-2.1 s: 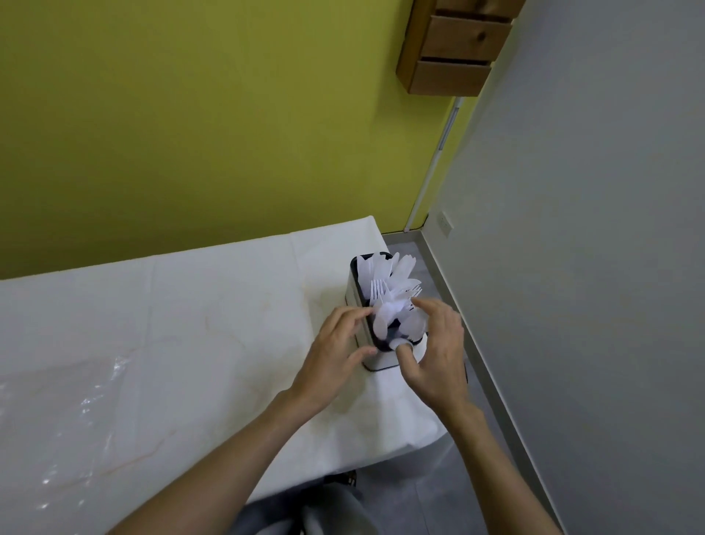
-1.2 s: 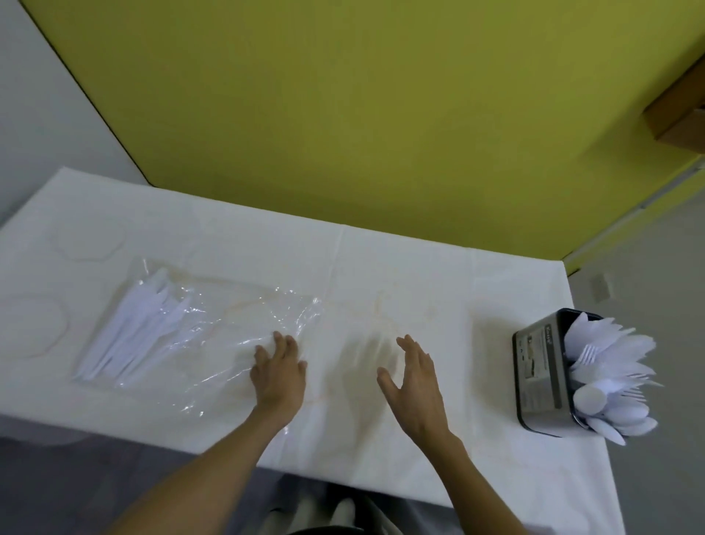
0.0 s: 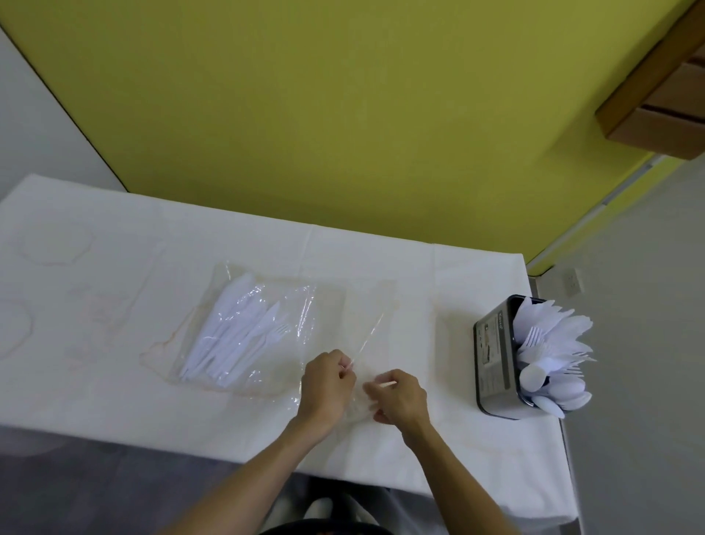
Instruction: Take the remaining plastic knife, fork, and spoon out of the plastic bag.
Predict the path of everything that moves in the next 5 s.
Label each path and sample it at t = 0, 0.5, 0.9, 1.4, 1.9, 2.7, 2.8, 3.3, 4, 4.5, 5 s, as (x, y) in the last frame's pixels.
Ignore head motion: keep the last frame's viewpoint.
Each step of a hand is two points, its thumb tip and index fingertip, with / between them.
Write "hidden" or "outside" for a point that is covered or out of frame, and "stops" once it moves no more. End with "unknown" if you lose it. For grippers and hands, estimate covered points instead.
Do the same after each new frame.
clear plastic bag: (284, 336) (322, 348) (319, 352) (317, 352) (338, 361) (360, 358) (355, 360) (363, 340) (355, 330) (322, 346) (301, 340)
bunch of white plastic cutlery: (233, 333) (258, 343) (260, 341) (256, 339) (251, 342) (340, 349) (342, 358) (368, 358) (379, 361) (398, 375) (418, 362)
left hand: (345, 371)/(351, 372) (357, 358)/(355, 358) (355, 326)/(353, 333) (370, 310)/(361, 316) (317, 307)/(312, 310) (302, 289)/(277, 287) (315, 312)/(302, 318) (319, 310)/(321, 327) (317, 292)/(310, 319) (267, 295)/(249, 313) (254, 282)/(229, 300)
right hand: (371, 387)/(372, 390) (412, 342)/(411, 337) (413, 319)/(413, 323) (400, 361)/(389, 349) (420, 367)/(410, 380) (377, 368)/(369, 379) (368, 363)/(373, 386) (374, 341)/(361, 366) (357, 359)/(391, 353) (386, 377)/(395, 369) (407, 369)/(435, 337)

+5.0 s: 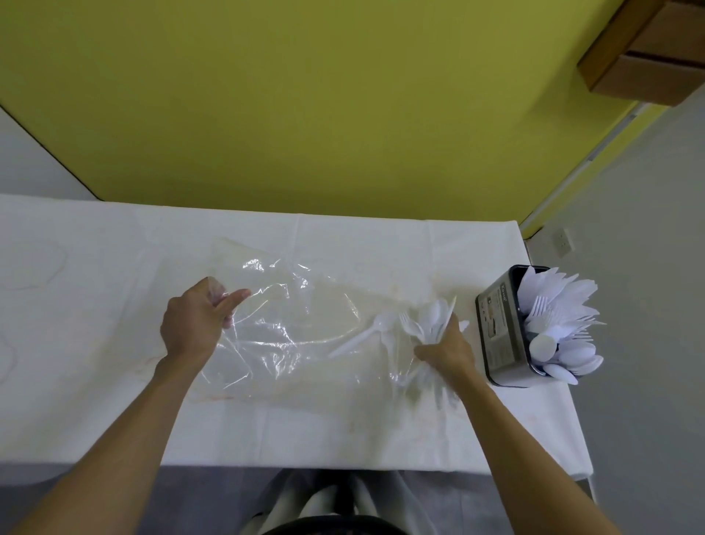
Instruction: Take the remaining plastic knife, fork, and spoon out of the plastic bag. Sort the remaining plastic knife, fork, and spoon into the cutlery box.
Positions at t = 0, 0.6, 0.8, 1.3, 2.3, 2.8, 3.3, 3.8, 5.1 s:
clear plastic bag: (303, 336) (293, 348) (282, 340) (240, 338) (224, 335) stops
bunch of white plastic cutlery: (427, 347) (432, 341) (439, 353) (431, 345) (400, 344) (388, 342) (388, 331) (391, 331) (390, 336)
small bunch of white plastic knives: hidden hidden hidden hidden (445, 339) (433, 353) (458, 348) (448, 343) (425, 336)
white plastic knife: hidden hidden hidden hidden (395, 347) (354, 323) (350, 312) stops
left hand: (246, 284)/(221, 306) (271, 319)/(245, 298) (330, 340)/(316, 325) (314, 359)/(281, 326) (389, 394)/(372, 388) (371, 368)/(355, 367) (400, 382)/(411, 355) (418, 352)/(404, 341) (400, 346)/(396, 353)
right hand: (414, 352)/(438, 317) (394, 385)/(398, 366) (366, 369)/(362, 336) (399, 392)/(398, 368) (447, 358)/(451, 346) (433, 369)/(447, 369) (449, 366)/(457, 357) (443, 352)/(450, 368) (418, 361)/(432, 361)

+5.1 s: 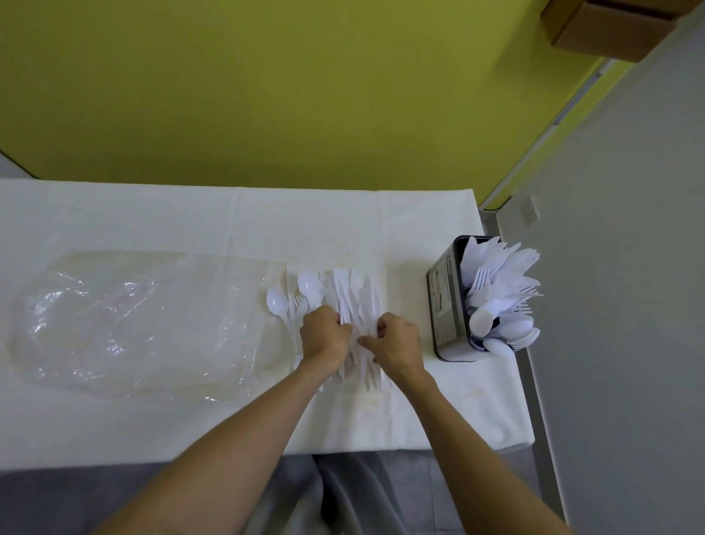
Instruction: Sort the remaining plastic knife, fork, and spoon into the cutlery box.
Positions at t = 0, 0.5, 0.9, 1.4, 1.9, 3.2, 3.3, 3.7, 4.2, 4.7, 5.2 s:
small bunch of white plastic knives: (369, 314) (396, 307) (400, 299) (515, 232) (520, 235) (527, 246) (504, 254) hidden hidden hidden hidden
pair of white plastic knives: (344, 303) (350, 300) (347, 295) (370, 232) (471, 229) (485, 247) (480, 252) hidden hidden hidden hidden
stack of white plastic forks: (383, 341) (383, 341) (383, 341) (383, 341) (383, 341) (383, 341) (383, 341) (383, 341) (383, 341) (375, 314) (395, 304)
left hand: (343, 325)/(336, 333) (361, 313)/(345, 317) (345, 315)/(335, 323) (380, 238)/(383, 236) (477, 239)/(466, 249) (474, 257)/(479, 256) (471, 266)/(474, 260) (435, 275)/(449, 252) (352, 306)/(358, 291) (340, 355)/(357, 325) (329, 358)/(340, 330)
right hand: (362, 340)/(376, 340) (386, 332)/(395, 336) (380, 327)/(382, 323) (478, 240)/(481, 247) (510, 258)/(558, 185) (523, 240)/(527, 217) (517, 253)/(511, 236) (499, 262)/(486, 227) (406, 303)/(395, 291) (364, 329)/(383, 331) (390, 319)/(399, 307)

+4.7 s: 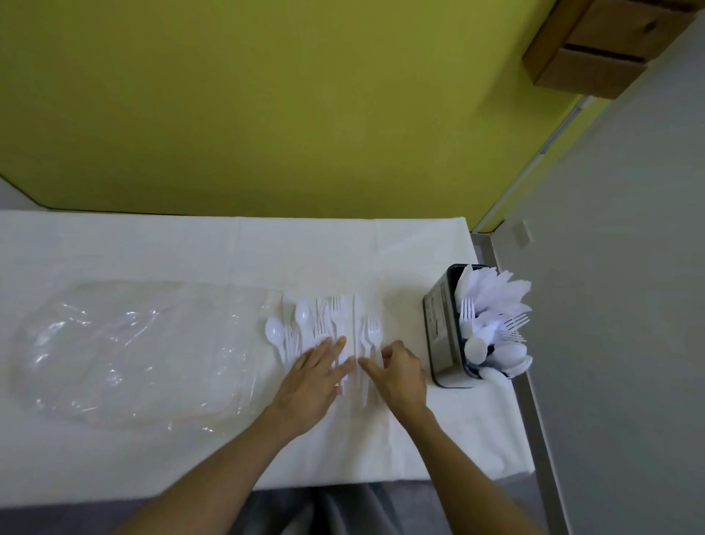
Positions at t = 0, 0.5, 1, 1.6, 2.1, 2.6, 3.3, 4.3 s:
bunch of white plastic cutlery: (317, 336) (311, 336) (313, 332) (301, 346) stops
white plastic knife: (285, 320) (285, 320) (285, 320) (281, 319) (272, 328) (280, 324) (290, 320) (438, 255)
small bunch of white plastic knives: hidden hidden hidden (319, 334) (322, 333) (330, 341) (337, 349) (516, 258)
stack of white plastic forks: (372, 342) (392, 331) (397, 352) stops
left hand: (338, 383)/(355, 352) (327, 386)/(338, 357) (338, 363)/(347, 342) (299, 367)/(304, 355) (263, 354)/(263, 348) (276, 355)/(276, 350) (289, 344)/(291, 344) (444, 274)/(433, 280)
right hand: (362, 356)/(381, 358) (387, 345)/(396, 334) (376, 349)/(383, 349) (336, 353)/(340, 356) (322, 356)/(338, 355) (331, 352)/(348, 344) (333, 363)/(348, 362) (496, 273)/(500, 280)

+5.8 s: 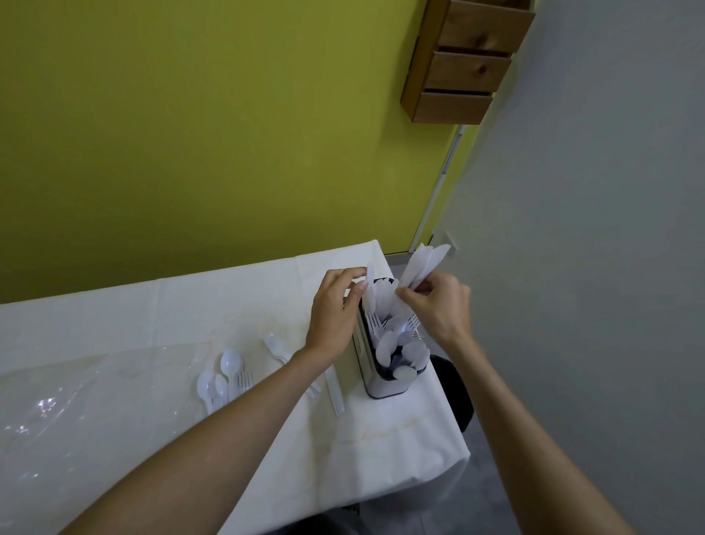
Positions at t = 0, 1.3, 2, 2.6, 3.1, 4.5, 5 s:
small bunch of white plastic knives: (416, 274) (402, 285) (370, 289) (385, 281) (371, 296) hidden hidden
left hand: (361, 281)/(367, 272) (397, 275)/(396, 272) (339, 295)/(362, 253) (329, 306)/(341, 273) (332, 315)/(345, 283) (213, 423)/(204, 432) (229, 395)/(227, 407)
right hand: (404, 290)/(410, 295) (396, 290)/(402, 294) (382, 280)/(371, 263) (386, 261)/(387, 261) (374, 295)/(373, 282) (272, 397)/(282, 399) (293, 380)/(302, 380)

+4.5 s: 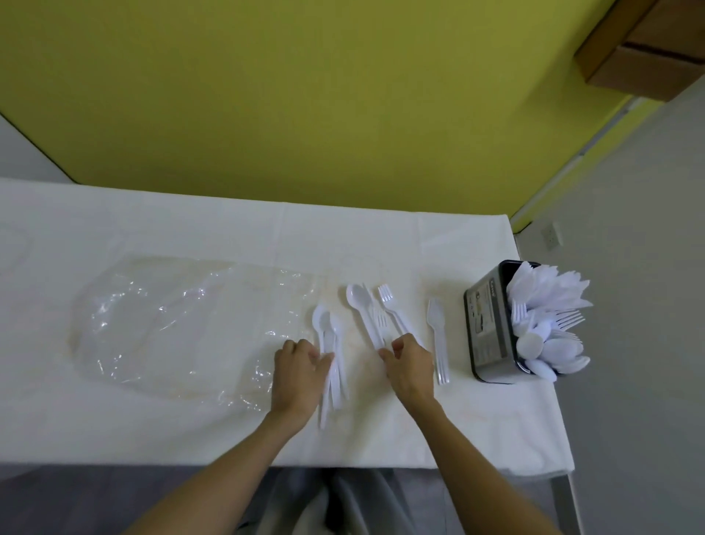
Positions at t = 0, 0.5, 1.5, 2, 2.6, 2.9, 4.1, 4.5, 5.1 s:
white plastic knife: hidden (340, 333) (356, 324) (540, 263) (548, 271) (587, 241) (582, 281) (609, 253) (561, 289)
left hand: (328, 356)/(318, 361) (345, 334)/(341, 345) (359, 335)/(352, 340) (407, 298)/(406, 296) (412, 308)/(411, 308) (410, 310)/(411, 313) (405, 317)/(406, 323) (409, 323)/(410, 330) (405, 326)/(406, 332)
right hand: (383, 349)/(392, 353) (408, 339)/(415, 341) (393, 332)/(401, 335) (572, 244)/(597, 228) (565, 245)/(575, 237) (608, 220)/(621, 208) (601, 265)/(599, 262) (664, 226)/(663, 219) (572, 269)/(575, 267)

